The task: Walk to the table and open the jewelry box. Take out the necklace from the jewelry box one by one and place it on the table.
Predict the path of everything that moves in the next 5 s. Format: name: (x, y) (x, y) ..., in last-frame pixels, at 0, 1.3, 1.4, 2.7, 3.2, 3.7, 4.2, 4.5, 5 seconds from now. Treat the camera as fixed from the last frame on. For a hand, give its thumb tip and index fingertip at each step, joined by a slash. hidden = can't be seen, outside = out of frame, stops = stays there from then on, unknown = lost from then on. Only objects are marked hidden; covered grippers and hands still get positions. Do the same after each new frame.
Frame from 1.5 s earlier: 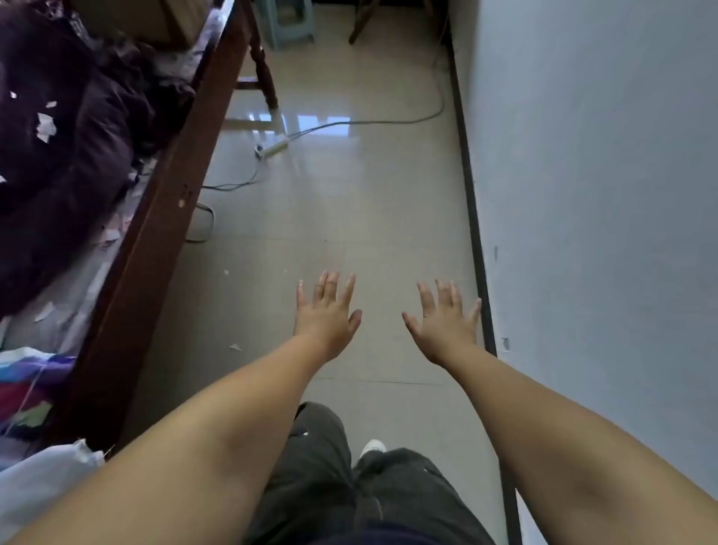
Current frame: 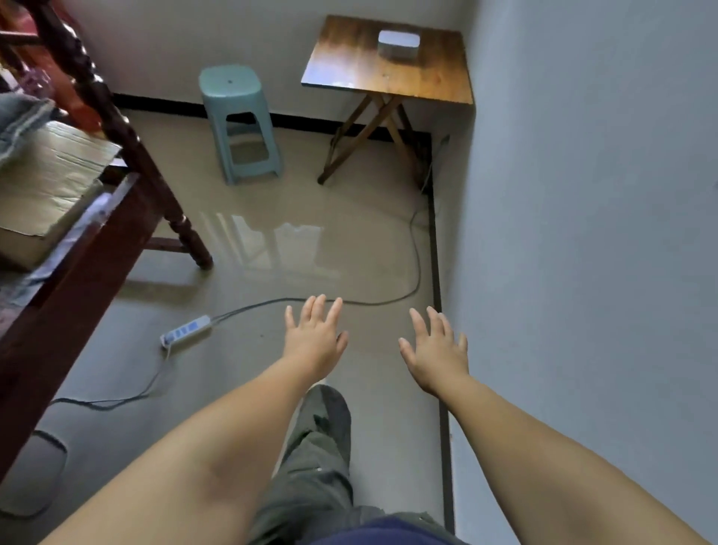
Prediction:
clear jewelry box with white lid: (398, 44) (398, 44) (398, 44) (401, 29) (401, 36) stops
silver necklace with pale pendant: hidden hidden hidden (385, 45) (385, 45) (385, 25) (386, 3) outside (358, 4)
left hand: (344, 326)/(336, 294) (366, 68)/(361, 59) (368, 57)/(364, 49) (379, 47)/(379, 49) (379, 46)/(379, 48) (379, 47)/(379, 49) (380, 47)/(379, 49) (388, 17)/(388, 18) (352, 28)/(347, 31)
right hand: (404, 336)/(415, 308) (400, 74)/(406, 68) (401, 64)/(408, 59) (416, 7)/(415, 9) (418, 26)/(421, 24) (386, 48)/(382, 52) (384, 46)/(383, 48) (386, 4)/(384, 4) (368, 35)/(368, 32)

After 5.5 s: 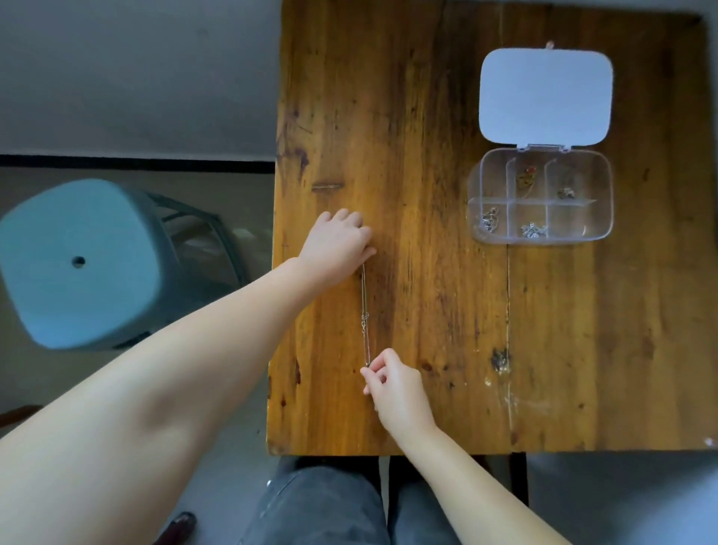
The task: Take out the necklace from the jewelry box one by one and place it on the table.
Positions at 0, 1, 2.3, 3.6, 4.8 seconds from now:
silver necklace with pale pendant: (365, 318) (422, 289) stops
gold necklace with red pendant: (526, 179) (530, 185) (598, 188) (435, 348) (435, 348)
thin necklace with flower pendant: (565, 192) (565, 192) (565, 192) (565, 192) (652, 195)
left hand: (372, 244)/(360, 239) (490, 230)/(482, 228) (567, 182)/(565, 201) (480, 243)/(489, 213) (647, 205)/(632, 230)
right hand: (362, 367)/(366, 372) (536, 178)/(547, 183) (599, 178)/(581, 203) (571, 247)/(554, 245) (717, 178)/(686, 184)

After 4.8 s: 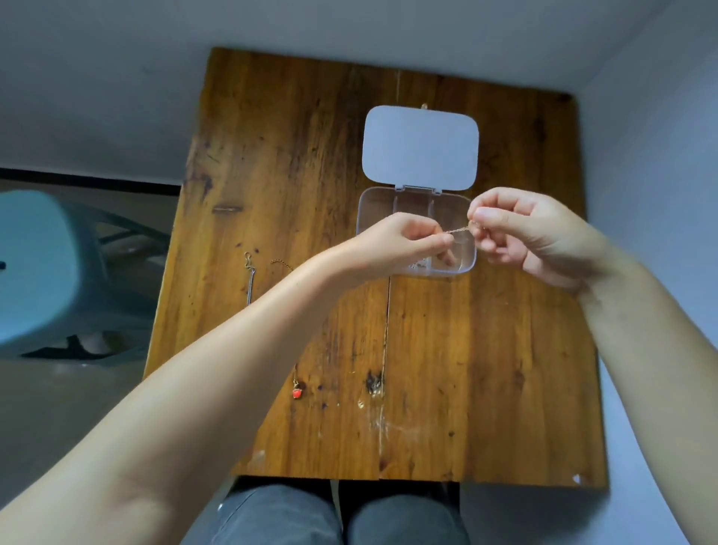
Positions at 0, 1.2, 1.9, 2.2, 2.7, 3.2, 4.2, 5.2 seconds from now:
thin necklace with flower pendant: (462, 229) (340, 342) (341, 349) stops
silver necklace with round pale pendant: (372, 250) (372, 250) (408, 253) (427, 255) (464, 258) (409, 356) (404, 369) (404, 369)
thin silver necklace with small sparkly pendant: (413, 262) (413, 262) (413, 262) (413, 262) (413, 262) (413, 262) hidden (505, 293)
left hand: (454, 237)/(449, 259) (349, 280)/(338, 276) (357, 252)/(356, 244) (360, 251)/(357, 246) (433, 253)/(418, 283) (427, 296)/(409, 296) (367, 263)/(369, 259) (483, 272)/(466, 293)
right hand: (473, 214)/(464, 218) (344, 406)/(346, 393) (367, 257)/(362, 254) (362, 255)/(359, 258) (495, 250)/(491, 253) (408, 413)/(407, 410) (419, 264)/(411, 264) (521, 309)/(519, 306)

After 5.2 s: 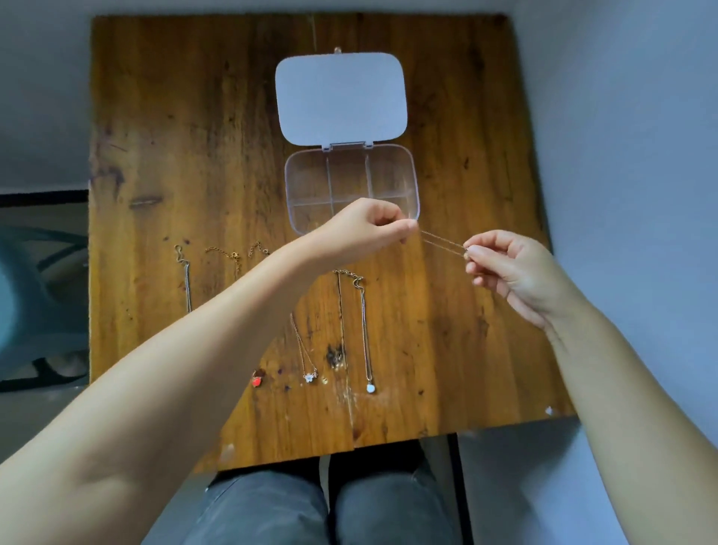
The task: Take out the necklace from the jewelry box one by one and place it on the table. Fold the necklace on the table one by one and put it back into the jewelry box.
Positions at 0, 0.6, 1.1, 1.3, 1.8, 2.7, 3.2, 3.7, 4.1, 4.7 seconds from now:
silver necklace with pale pendant: (187, 292) (187, 292) (187, 292) (187, 292) (175, 339) (316, 152) (315, 175) (310, 186) stops
gold necklace with red pendant: (237, 267) (237, 267) (237, 267) (237, 267) (237, 267) (237, 267) (237, 267) (237, 267) (232, 329) (330, 178)
thin silver necklace with small sparkly pendant: (442, 242) (434, 326) (405, 296) stops
left hand: (419, 223)/(405, 249) (434, 259)/(435, 248) (354, 269)/(351, 260) (226, 317)/(221, 320) (194, 366)/(192, 366) (313, 179)/(318, 178) (301, 168)/(300, 166) (253, 353)/(236, 360) (240, 357)/(236, 362) (306, 178)/(325, 188)
right hand: (467, 255)/(462, 252) (433, 374)/(432, 381) (445, 315)/(432, 318) (336, 288)/(321, 294) (197, 318)/(191, 315) (328, 127)/(316, 127) (324, 156)/(319, 157) (252, 294)/(236, 289) (241, 293)/(248, 293) (354, 109)/(342, 106)

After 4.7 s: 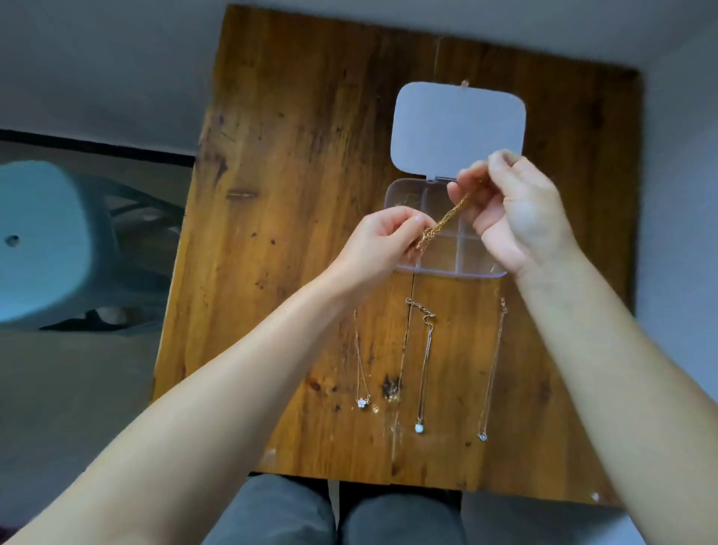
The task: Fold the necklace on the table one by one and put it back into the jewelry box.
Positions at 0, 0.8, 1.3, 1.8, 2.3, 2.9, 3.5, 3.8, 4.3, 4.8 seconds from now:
thin necklace with flower pendant: (359, 354) (359, 354) (359, 354) (359, 354) (359, 354) (359, 354) (359, 354) (359, 354) (359, 354) (356, 333)
silver necklace with round pale pendant: (425, 365) (425, 365) (424, 356) (429, 252) (398, 254) stops
thin silver necklace with small sparkly pendant: (494, 369) (494, 369) (494, 369) (494, 369) (494, 369) (493, 383) (526, 330) (470, 254) (447, 255) (440, 254)
left hand: (420, 216)/(436, 230) (429, 260)/(441, 272) (425, 305)/(433, 298) (385, 211)/(388, 215) (400, 234)/(406, 237) (485, 310)/(501, 305) (516, 281)/(524, 294) (426, 241)/(436, 250) (441, 238)/(441, 244) (337, 277)/(343, 248)
right hand: (488, 159)/(482, 157) (470, 252)/(457, 249) (412, 386)/(435, 369) (473, 282)/(463, 281) (444, 253)/(430, 248) (473, 424)/(479, 424) (512, 342)/(504, 353) (523, 254)/(516, 251) (475, 248)/(460, 236) (352, 409)/(368, 389)

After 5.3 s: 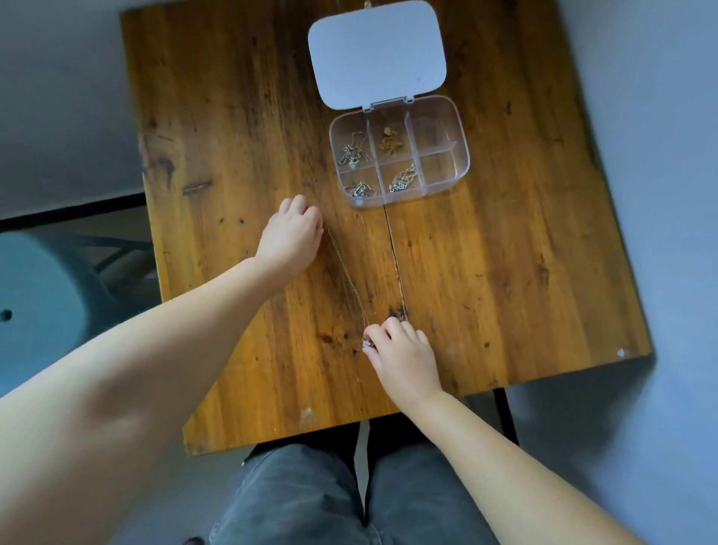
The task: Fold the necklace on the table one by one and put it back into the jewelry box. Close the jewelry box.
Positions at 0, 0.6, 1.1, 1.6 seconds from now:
thin necklace with flower pendant: (348, 275) (554, 249) (563, 226) (563, 226)
left hand: (317, 222)/(310, 223) (538, 158)/(537, 163) (524, 150)/(525, 144) (320, 92)/(309, 92)
right hand: (364, 346)/(367, 332) (552, 316)/(550, 309) (564, 266)/(567, 254) (436, 58)/(438, 43)

